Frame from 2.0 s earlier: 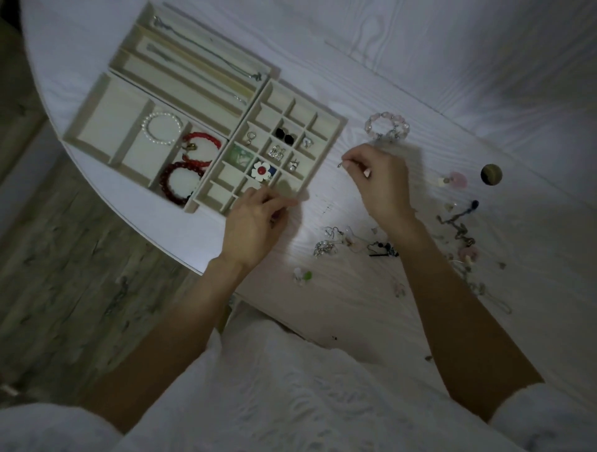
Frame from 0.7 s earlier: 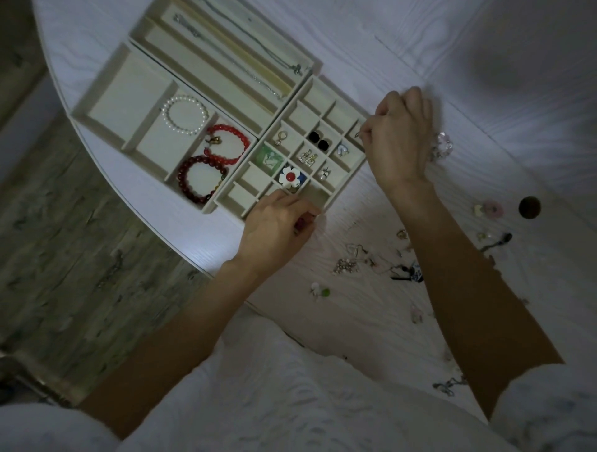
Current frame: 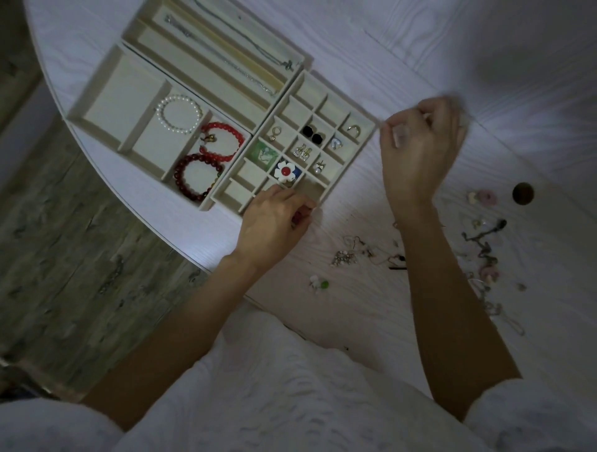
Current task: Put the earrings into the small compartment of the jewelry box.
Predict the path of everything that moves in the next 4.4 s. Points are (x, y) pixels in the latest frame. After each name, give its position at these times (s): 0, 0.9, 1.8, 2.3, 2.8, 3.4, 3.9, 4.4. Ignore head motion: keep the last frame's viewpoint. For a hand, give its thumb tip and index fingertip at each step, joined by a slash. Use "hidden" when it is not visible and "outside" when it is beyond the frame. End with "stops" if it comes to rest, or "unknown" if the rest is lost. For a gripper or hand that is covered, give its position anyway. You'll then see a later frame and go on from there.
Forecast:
gold earring: hidden (396, 225) (355, 119) (353, 127) (345, 127) (353, 129) stops
right hand: (386, 122)/(392, 124) (410, 231)/(409, 224) (362, 136)/(352, 115) (359, 125)/(357, 125) (351, 122)/(353, 123) (366, 116)/(361, 122) (366, 118)/(361, 123) (362, 117)/(362, 118)

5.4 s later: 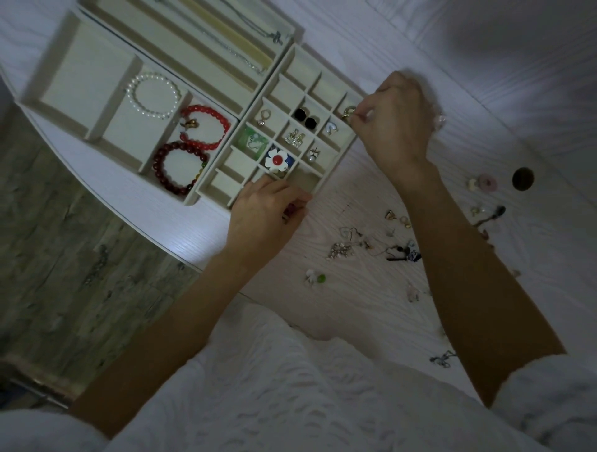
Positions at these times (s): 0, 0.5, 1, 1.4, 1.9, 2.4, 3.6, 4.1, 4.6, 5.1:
triangular earring: (390, 214) (390, 214) (390, 214) (390, 214) (373, 184) (351, 146) (277, 94) stops
left hand: (302, 208)/(305, 198) (299, 208)/(299, 198) (300, 206)/(304, 196) (300, 210)/(308, 199) (300, 207)/(306, 199) (251, 173)/(250, 162) (220, 154)/(219, 140) stops
right hand: (360, 102)/(359, 105) (419, 219)/(429, 203) (410, 257)/(414, 241) (400, 224)/(401, 213) (397, 213)/(396, 214) (359, 140)/(351, 141) (275, 87)/(282, 77) (274, 87)/(283, 80) (337, 107)/(340, 98) (400, 235)/(418, 221)

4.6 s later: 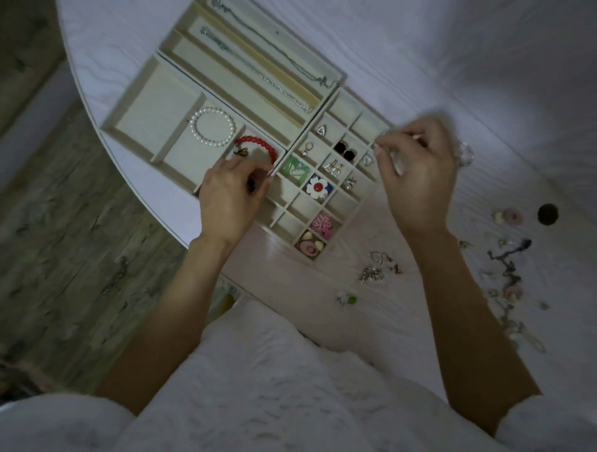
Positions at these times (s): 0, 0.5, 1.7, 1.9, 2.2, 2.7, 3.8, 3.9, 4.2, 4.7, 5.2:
gold loop earring with pearl: (437, 252) (437, 252) (325, 156) (318, 157) (319, 155) (312, 156) stops
right hand: (381, 144)/(383, 136) (430, 263)/(447, 250) (323, 152)/(325, 151) (319, 153)/(321, 152) (327, 154)/(327, 156) (310, 152)/(320, 146) (336, 159)/(320, 151) (333, 158)/(319, 152) (332, 160)/(325, 150) (328, 161)/(323, 156) (327, 164)/(321, 155)

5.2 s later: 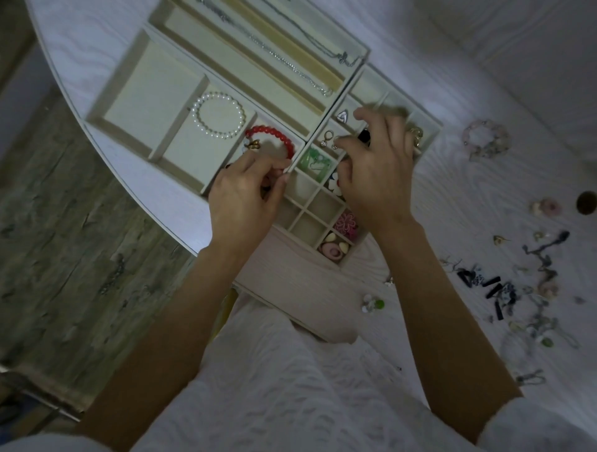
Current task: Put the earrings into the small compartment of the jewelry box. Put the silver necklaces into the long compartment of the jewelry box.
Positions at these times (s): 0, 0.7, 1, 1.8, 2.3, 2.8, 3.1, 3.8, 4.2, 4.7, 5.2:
thin silver necklace: (395, 276) (395, 276) (405, 269) (415, 278) (422, 279) (465, 277) (503, 261) (448, 271) (423, 261) (444, 278) (488, 246)
left hand: (284, 172)/(283, 163) (399, 293)/(406, 268) (394, 277)/(399, 260) (384, 276)/(384, 271) (437, 278)/(433, 281) (446, 244)/(444, 242) (439, 235)/(449, 263) (488, 253)/(475, 262) (455, 225)/(460, 232) (471, 237)/(480, 250) (446, 250)/(437, 246)
right hand: (351, 156)/(343, 145) (414, 282)/(428, 258) (457, 279)/(456, 270) (479, 267)/(477, 264) (419, 288)/(416, 268) (536, 275)/(543, 289) (593, 291)/(594, 305) (516, 255)/(509, 257) (450, 260)/(454, 256) (456, 255)/(466, 237) (584, 249)/(575, 253)

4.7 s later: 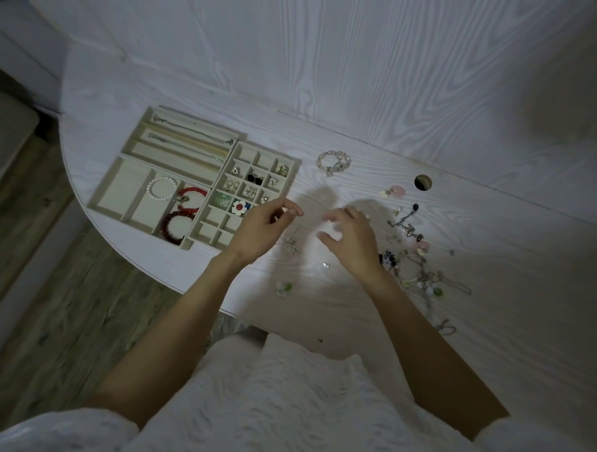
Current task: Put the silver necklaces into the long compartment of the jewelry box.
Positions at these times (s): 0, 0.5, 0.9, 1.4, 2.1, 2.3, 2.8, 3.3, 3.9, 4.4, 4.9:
thin silver necklace: (292, 240) (293, 207) (269, 215) (176, 180) (166, 163) (169, 163) (170, 165) (171, 166) (170, 167) (168, 166) (164, 164)
left hand: (294, 208)/(302, 214) (278, 218)/(277, 219) (228, 214)/(233, 202) (132, 176)/(136, 167) (131, 148)/(133, 149) (134, 150)/(130, 146) (134, 157)/(133, 156) (135, 162)/(135, 156) (130, 160)/(133, 157) (130, 151)/(136, 157) (196, 189)/(211, 187)
right hand: (319, 232)/(323, 218) (330, 190)/(325, 193) (341, 206)/(340, 205) (236, 192)/(233, 190) (218, 173)/(217, 174) (217, 176)/(217, 176) (219, 192)/(214, 187) (212, 191)/(213, 184) (219, 186)/(208, 185) (214, 182)/(209, 182) (263, 225)/(263, 223)

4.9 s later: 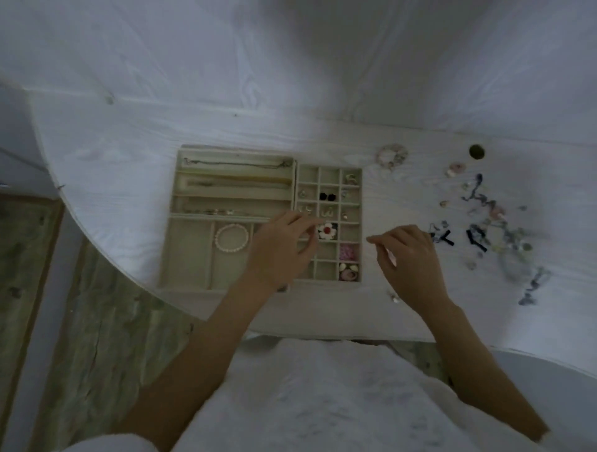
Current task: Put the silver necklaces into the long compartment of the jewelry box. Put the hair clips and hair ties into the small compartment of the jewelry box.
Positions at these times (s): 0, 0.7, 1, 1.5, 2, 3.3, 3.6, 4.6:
black ribbon bow earring with gem: (440, 234) (437, 241) (432, 243) (437, 243) (462, 243) (301, 249) (307, 249) (300, 250)
left hand: (315, 231)/(321, 222) (425, 254)/(428, 243) (426, 254)/(421, 245) (448, 248)/(441, 242) (482, 245)/(470, 242) (291, 246)/(286, 249) (297, 248)/(295, 247) (290, 266)/(289, 260)
right hand: (382, 243)/(375, 240) (480, 257)/(475, 247) (489, 235)/(482, 227) (441, 253)/(431, 241) (479, 248)/(470, 231) (315, 247)/(308, 243) (321, 244)/(315, 242) (305, 249)/(308, 244)

